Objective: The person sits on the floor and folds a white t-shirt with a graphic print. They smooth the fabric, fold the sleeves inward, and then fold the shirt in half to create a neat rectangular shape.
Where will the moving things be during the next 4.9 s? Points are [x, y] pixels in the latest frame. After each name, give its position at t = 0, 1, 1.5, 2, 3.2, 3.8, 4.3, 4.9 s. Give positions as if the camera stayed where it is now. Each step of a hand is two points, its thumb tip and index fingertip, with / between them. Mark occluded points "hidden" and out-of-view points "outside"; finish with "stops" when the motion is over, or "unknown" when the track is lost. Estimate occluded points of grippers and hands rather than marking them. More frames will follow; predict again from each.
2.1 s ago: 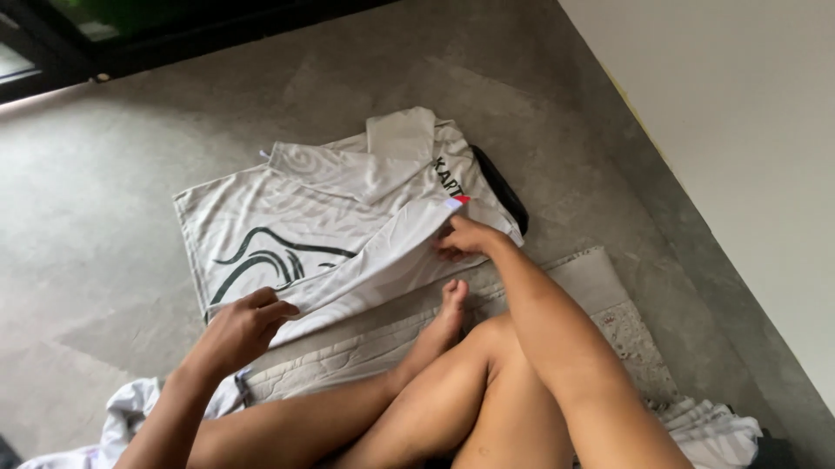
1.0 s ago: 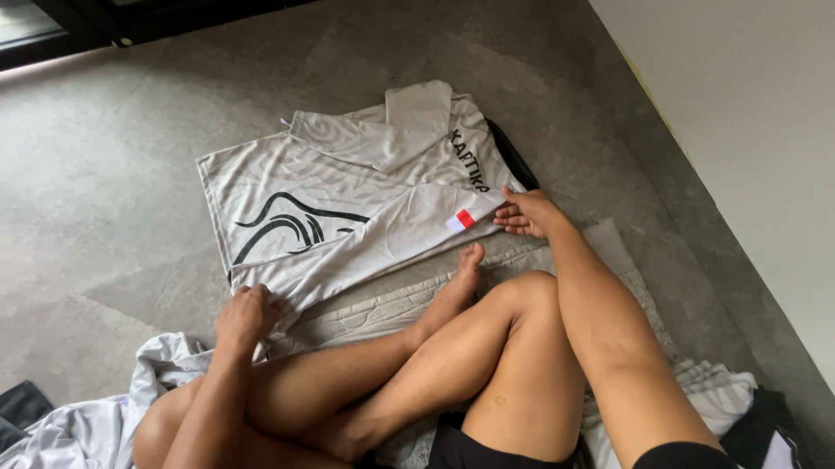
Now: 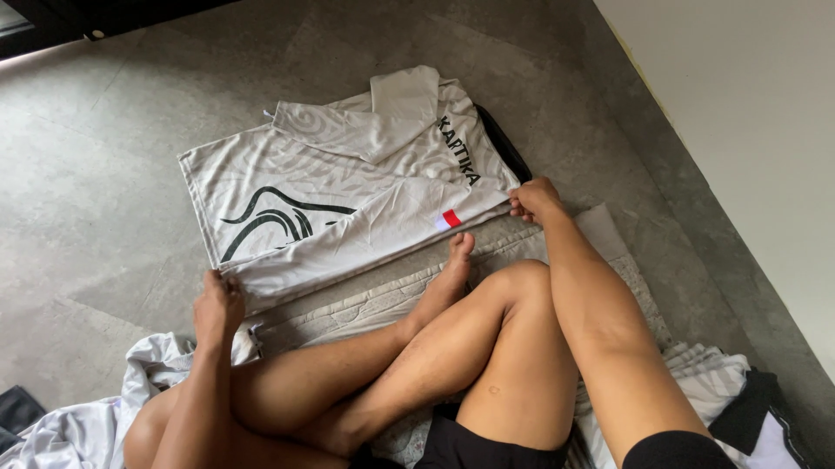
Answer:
left hand: [232, 278]/[224, 281] [236, 279]/[215, 268] [236, 270]/[230, 269] [236, 270]/[232, 264] [268, 290]/[256, 284] [281, 297]/[257, 283] [242, 295]/[239, 293] [255, 294]/[231, 304]
right hand: [510, 192]/[511, 201] [507, 198]/[519, 199] [455, 197]/[449, 188] [400, 194]/[397, 189] [403, 246]/[410, 240] [441, 225]/[448, 223] [486, 200]/[486, 200] [511, 196]/[545, 181]

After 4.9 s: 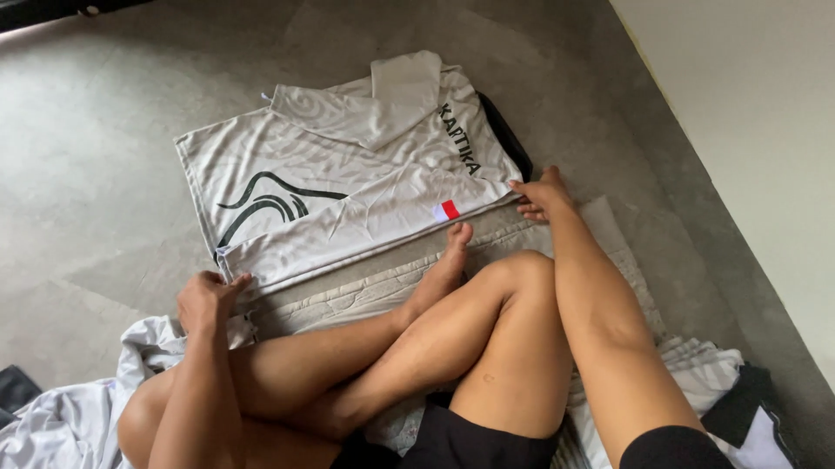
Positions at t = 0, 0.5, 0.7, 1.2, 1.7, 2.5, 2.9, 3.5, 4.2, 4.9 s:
white long-sleeved shirt with black graphic print: [350, 175] [353, 178] [356, 180] [360, 194] [346, 194] [343, 180] [350, 186] [355, 187] [358, 188] [356, 202]
left hand: [250, 278]/[226, 288] [237, 277]/[217, 281] [232, 280]/[207, 275] [239, 284]/[194, 284] [218, 223]/[176, 214] [192, 138]/[185, 141] [200, 131]/[195, 132] [199, 135]/[194, 130] [192, 135]/[191, 129] [209, 212]/[206, 207]
right hand: [510, 185]/[546, 171] [509, 190]/[536, 173] [517, 196]/[533, 184] [522, 194]/[557, 174] [466, 158]/[471, 132] [408, 68]/[406, 61] [432, 104]/[449, 69] [436, 81]/[435, 78] [474, 71]/[466, 53] [471, 131]/[476, 103]

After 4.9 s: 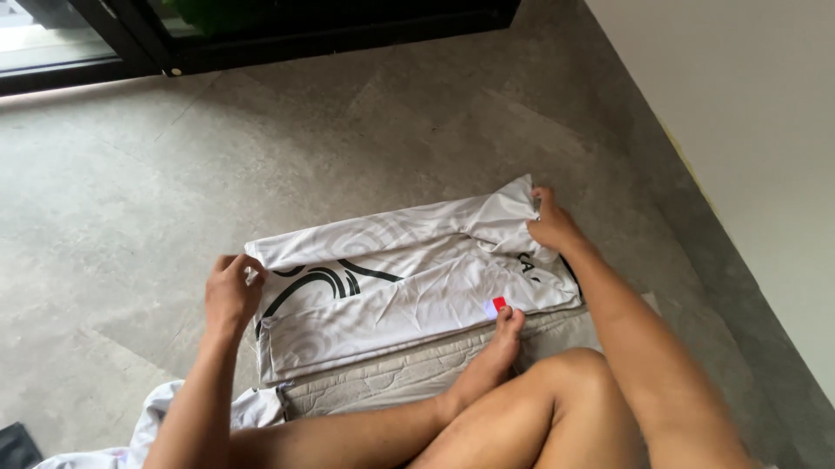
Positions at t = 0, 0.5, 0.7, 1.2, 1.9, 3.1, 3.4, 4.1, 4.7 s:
left hand: [262, 278]/[260, 273] [264, 273]/[257, 272] [256, 281]/[250, 272] [262, 300]/[260, 271] [261, 280]/[250, 273] [258, 277]/[250, 274] [260, 277]/[250, 272] [259, 279]/[248, 275] [246, 259]/[224, 259]
right hand: [529, 221]/[534, 195] [528, 254]/[544, 225] [548, 233]/[565, 216] [539, 255]/[558, 221] [549, 244]/[577, 226] [549, 226]/[596, 236] [541, 249]/[578, 213] [573, 297]/[570, 283] [524, 216]/[525, 200]

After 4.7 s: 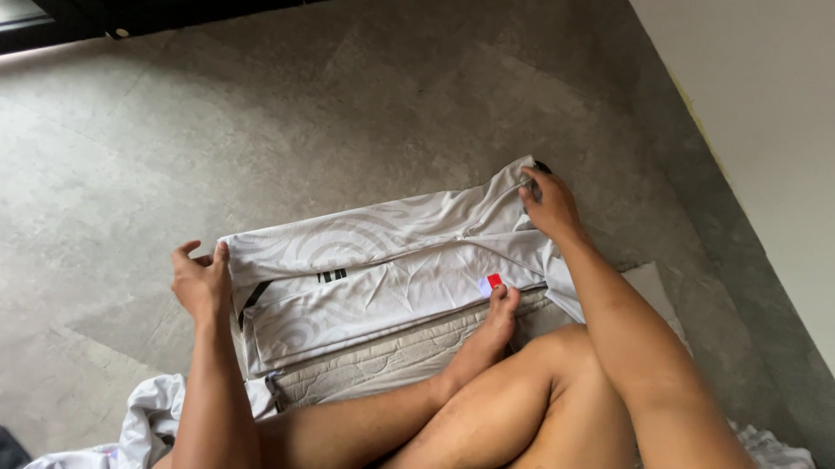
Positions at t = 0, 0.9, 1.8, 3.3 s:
left hand: [220, 246]/[196, 246] [227, 246]/[220, 235] stops

